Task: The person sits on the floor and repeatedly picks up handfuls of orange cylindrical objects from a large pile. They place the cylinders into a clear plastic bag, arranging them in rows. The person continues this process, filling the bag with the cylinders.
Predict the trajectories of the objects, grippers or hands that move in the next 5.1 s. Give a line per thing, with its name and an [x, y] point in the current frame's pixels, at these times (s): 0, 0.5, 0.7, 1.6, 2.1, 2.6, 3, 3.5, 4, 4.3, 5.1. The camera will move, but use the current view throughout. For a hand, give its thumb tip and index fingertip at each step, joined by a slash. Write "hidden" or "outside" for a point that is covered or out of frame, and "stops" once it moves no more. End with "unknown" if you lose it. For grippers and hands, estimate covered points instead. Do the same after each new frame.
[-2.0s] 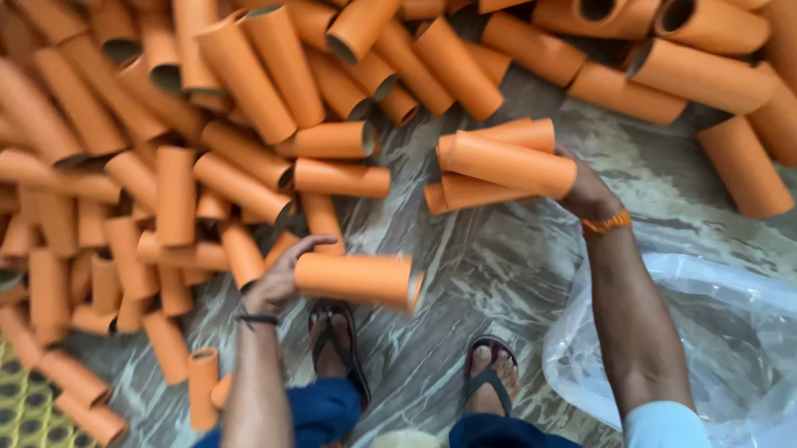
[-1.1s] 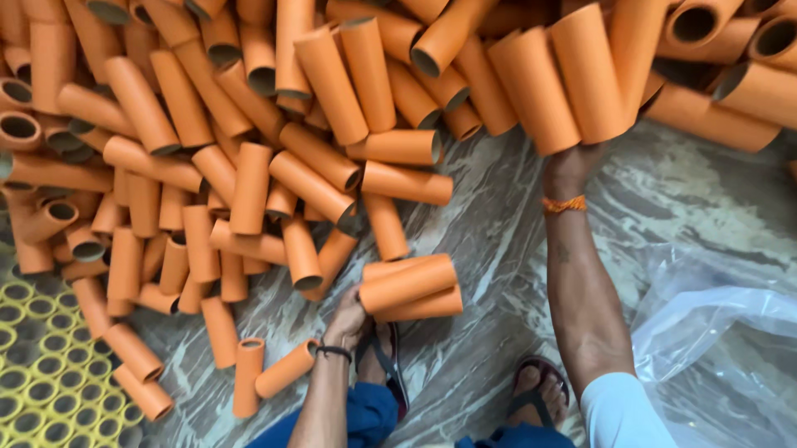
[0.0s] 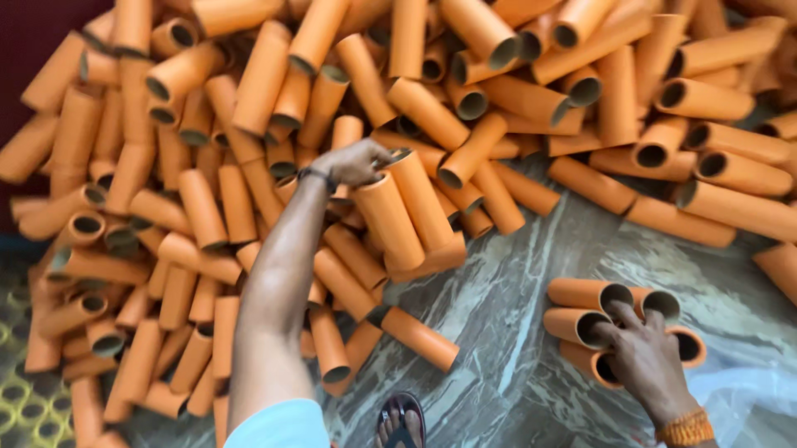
clear plastic bag: [741, 411] [741, 411] [741, 411] [741, 411] [741, 411] [741, 411] outside outside outside outside outside
bunch of orange tubes: [616, 327] [655, 333] [715, 348] outside outside outside stops
bunch of orange tubes: [406, 214] [553, 377] [564, 364] [646, 360] [724, 421] [701, 410] stops
left hand: [383, 178]/[401, 166] [547, 410]/[561, 409] [582, 396]/[584, 395] [652, 384]/[667, 371] outside outside [670, 315]/[623, 310] [656, 336]/[616, 321] [607, 376]/[596, 340] [610, 354]/[605, 338] outside/[616, 412]
right hand: [612, 350]/[593, 328] [648, 344]/[635, 323] [701, 362]/[692, 334] outside outside outside outside outside outside outside outside

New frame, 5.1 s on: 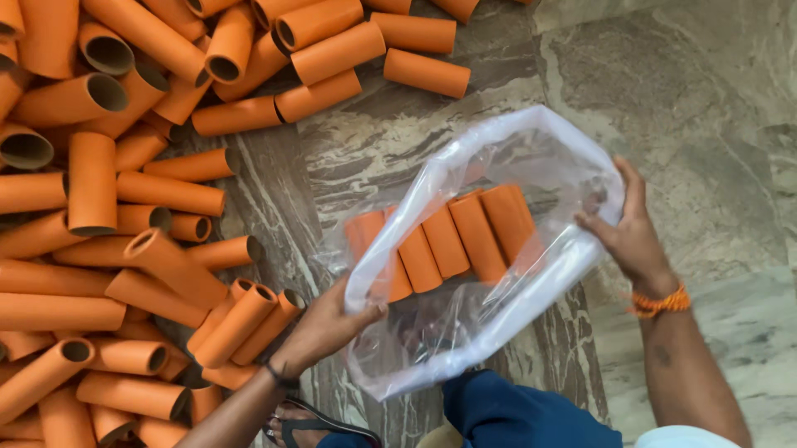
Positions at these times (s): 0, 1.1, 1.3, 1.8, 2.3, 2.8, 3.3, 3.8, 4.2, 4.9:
clear plastic bag: [479, 255] [463, 246] [471, 249] [462, 244] [488, 246] [472, 232] [463, 240] [463, 246] [460, 249] [427, 240]
left hand: [378, 301]/[372, 274] [338, 272]/[336, 250] [328, 260]/[348, 254] [345, 267]/[350, 253] [275, 250]/[291, 222] [320, 261]/[325, 237] [316, 266]/[325, 245] [323, 268]/[333, 246] [328, 269]/[334, 242] [292, 343]/[264, 298]
right hand: [574, 210]/[616, 149] [368, 262]/[371, 254] [385, 274]/[388, 264] [597, 220]/[602, 208] [715, 225]/[723, 201] [418, 283]/[415, 225] [395, 269]/[391, 224] [426, 247]/[436, 195] [418, 243]/[426, 196] [395, 275]/[383, 231]

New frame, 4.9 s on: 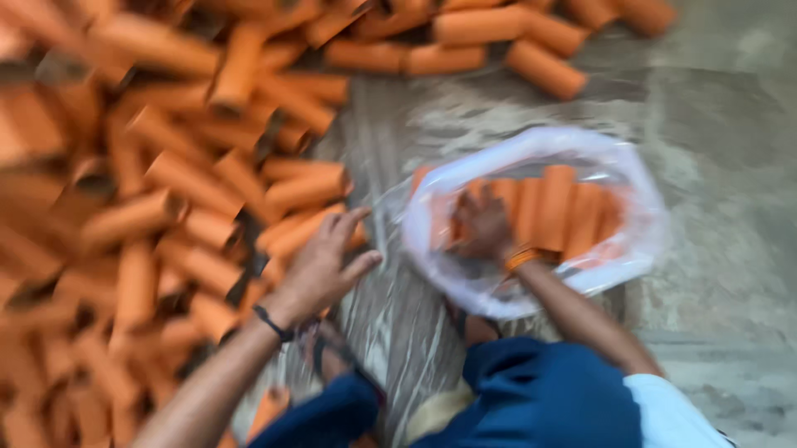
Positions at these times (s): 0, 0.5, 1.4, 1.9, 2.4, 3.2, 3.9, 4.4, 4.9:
bunch of orange tubes: hidden hidden [349, 230] [360, 253] [345, 185] [314, 150] [337, 212] [325, 247] [493, 246]
bunch of orange tubes: hidden [356, 420] [293, 339] [264, 310] [284, 354] [156, 308] [164, 288] [212, 355] [270, 329]
left hand: [372, 260]/[360, 214] [371, 447]/[322, 425] [313, 377]/[313, 339] [277, 345]/[280, 335] [275, 385]/[266, 369] [175, 349]/[170, 335] [220, 286]/[220, 278] [268, 349]/[270, 339] [298, 306]/[313, 281]
right hand: [451, 247]/[455, 204] [372, 285]/[326, 299] [390, 213]/[385, 208] [398, 239]/[394, 234] [385, 181]/[379, 172] [346, 178]/[353, 147] [374, 218]/[367, 214] [349, 254]/[331, 250] [552, 240]/[525, 205]

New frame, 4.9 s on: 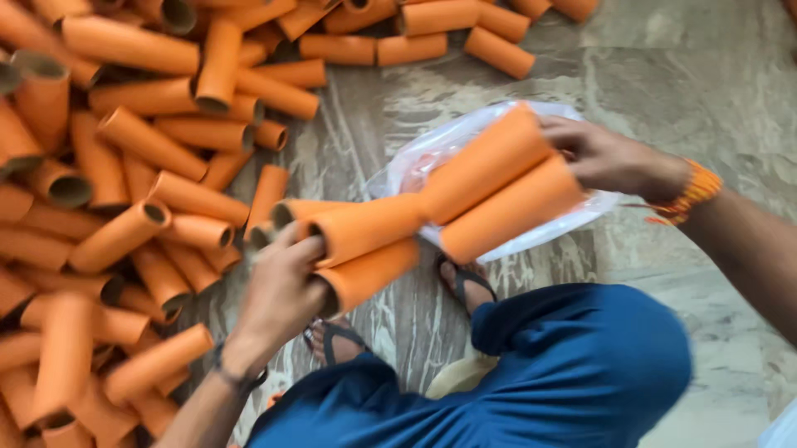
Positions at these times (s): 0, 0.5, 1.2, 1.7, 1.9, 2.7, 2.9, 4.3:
clear plastic bag: [498, 178] [498, 178] [483, 206] [495, 199] [524, 214] [460, 208] [473, 209] [479, 208]
bunch of orange tubes: [501, 183] [528, 180] [514, 172] stops
bunch of orange tubes: [342, 246] [460, 164] [482, 155] stops
left hand: [317, 276]/[330, 250] [462, 222]/[458, 200] [397, 146]/[389, 162] [398, 201]/[385, 184] [373, 187]/[377, 174] [485, 217]/[502, 183] [503, 217]/[509, 196] [437, 180]/[420, 143]
right hand: [543, 181]/[513, 154] [494, 232]/[494, 221] [558, 165]/[556, 168] [584, 237]/[593, 217] [662, 220]/[667, 214] [603, 194]/[617, 155] [614, 200]/[626, 164] [631, 177]/[638, 148]

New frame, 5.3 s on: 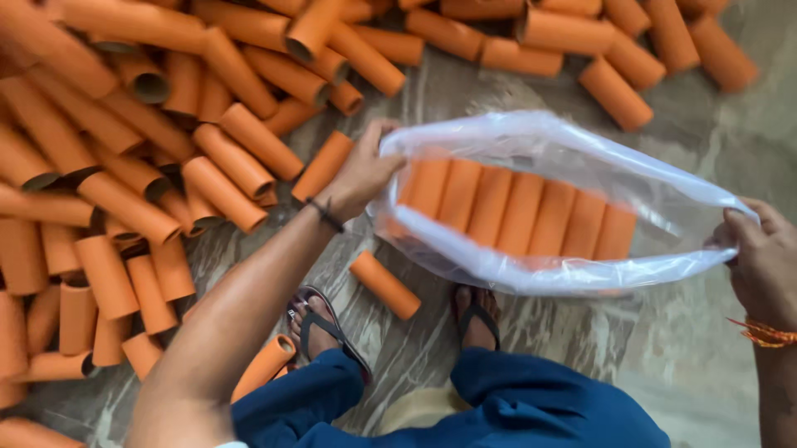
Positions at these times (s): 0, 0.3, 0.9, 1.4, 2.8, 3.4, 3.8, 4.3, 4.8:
clear plastic bag: [548, 205] [506, 199] stops
bunch of orange tubes: hidden hidden [380, 259] [310, 269] [291, 131] [280, 122] [278, 163] [267, 162] [288, 185]
bunch of orange tubes: hidden hidden [305, 400] [305, 400] [243, 342] [204, 313] [163, 274] [195, 286] [217, 325]
left hand: [403, 165]/[402, 139] [338, 181]/[319, 141] [295, 422]/[287, 383] [281, 436]/[293, 403] [221, 382]/[213, 367] [197, 355]/[194, 338] [179, 305]/[163, 305] [206, 314]/[195, 311] [217, 362]/[205, 361]
right hand: [725, 216]/[719, 211] [581, 251]/[579, 225] [393, 261]/[382, 246] [323, 256]/[315, 242] [289, 166]/[290, 135] [294, 157]/[296, 142] [294, 183]/[307, 164] [274, 174]/[285, 159] [300, 205]/[297, 180]

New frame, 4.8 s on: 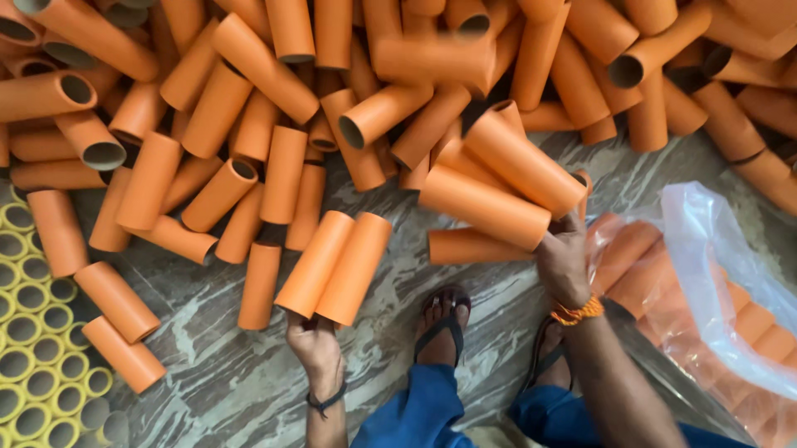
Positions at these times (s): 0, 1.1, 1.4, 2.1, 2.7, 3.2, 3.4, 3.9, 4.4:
clear plastic bag: [697, 305] [697, 305] [697, 305] [697, 305] [697, 305] [697, 305] [697, 305] [697, 305] [632, 307]
bunch of orange tubes: [501, 184] [532, 264] [497, 296] [506, 281] [667, 368] outside outside outside outside
bunch of orange tubes: [334, 268] [340, 279] [341, 275] [348, 259] [484, 242] [705, 335] [711, 340] [708, 304] [708, 304]
left hand: [321, 304]/[310, 297] [355, 296]/[365, 285] [352, 292]/[365, 283] [355, 279]/[367, 262] [431, 269]/[453, 255] [716, 382]/[720, 376] [699, 373]/[704, 371] [633, 383]/[669, 360] [628, 201]/[589, 195]
right hand: [525, 218]/[537, 193] [560, 278]/[553, 260] [534, 301]/[524, 285] [531, 304]/[522, 279] [728, 412]/[729, 385] outside outside [669, 421]/[696, 410] [785, 366]/[766, 358]

